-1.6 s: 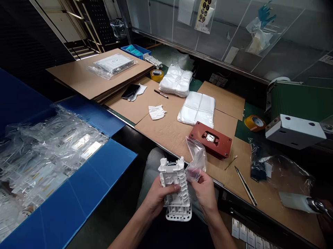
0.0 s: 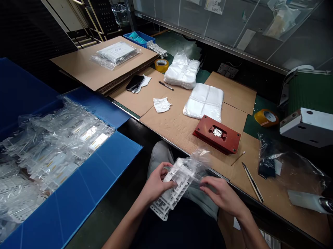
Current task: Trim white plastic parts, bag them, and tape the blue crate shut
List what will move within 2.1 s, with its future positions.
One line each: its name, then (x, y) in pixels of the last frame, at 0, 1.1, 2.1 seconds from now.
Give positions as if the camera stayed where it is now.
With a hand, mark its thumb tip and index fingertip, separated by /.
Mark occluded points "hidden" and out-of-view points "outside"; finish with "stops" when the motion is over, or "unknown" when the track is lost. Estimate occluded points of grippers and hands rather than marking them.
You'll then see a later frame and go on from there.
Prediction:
white plastic part: (172, 189) (181, 186) (183, 183)
clear plastic bag: (194, 168) (177, 178) (180, 190)
left hand: (177, 183)/(173, 169) (170, 174)/(171, 176) (158, 177)/(166, 187)
right hand: (202, 187)/(198, 189) (190, 191)/(193, 194) (198, 185)/(194, 180)

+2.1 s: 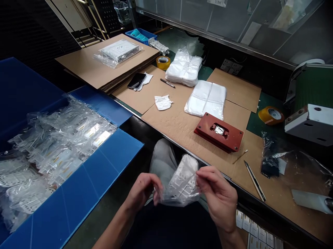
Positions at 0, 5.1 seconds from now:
brown cardboard sheet: (106, 63) (67, 33)
right hand: (197, 182)/(193, 177) (44, 66)/(53, 64)

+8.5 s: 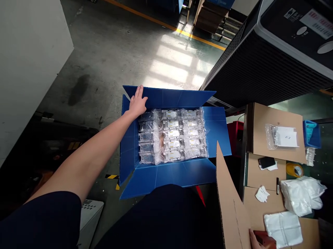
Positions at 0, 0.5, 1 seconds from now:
blue corrugated plastic crate: (172, 138) (172, 138) (161, 126)

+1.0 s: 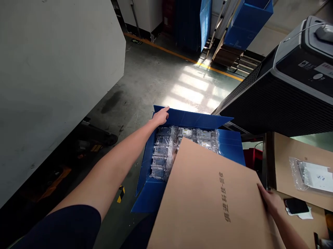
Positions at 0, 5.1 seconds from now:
blue corrugated plastic crate: (180, 142) (187, 158)
left hand: (171, 119)/(171, 115) (194, 157)/(181, 150)

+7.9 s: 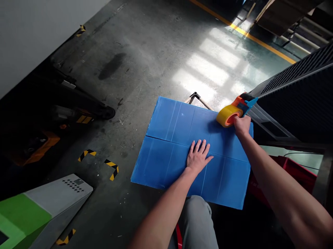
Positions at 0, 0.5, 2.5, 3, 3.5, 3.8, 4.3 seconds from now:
blue and orange tape dispenser with yellow roll: (231, 110) (223, 110) hidden (136, 143) (167, 143) (169, 145) (235, 162)
left hand: (213, 155)/(210, 143) (186, 153)/(184, 138) (171, 151)/(164, 141) (170, 151)/(163, 141) (141, 144)/(147, 138) (152, 141)/(149, 131) (160, 144)/(158, 132)

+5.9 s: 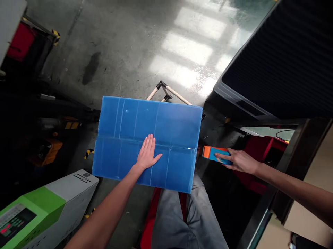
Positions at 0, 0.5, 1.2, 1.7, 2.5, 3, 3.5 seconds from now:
blue corrugated plastic crate: (148, 143) (148, 143) (148, 143) (147, 140) (167, 139) (150, 143) (144, 151)
blue and orange tape dispenser with yellow roll: (216, 155) (222, 158) (224, 165) (210, 142) (110, 144) (76, 138) (88, 140)
left hand: (161, 152)/(155, 137) (204, 162)/(206, 148) (210, 169)/(209, 162) (157, 187)/(161, 180) (101, 162)/(99, 165) (101, 163)/(103, 166) (99, 163)/(101, 163)
right hand: (228, 162)/(218, 155) (232, 169)/(222, 158) (227, 158)/(225, 157) (218, 138)/(216, 138) (118, 151)/(114, 137) (75, 141)/(77, 133) (82, 140)/(86, 135)

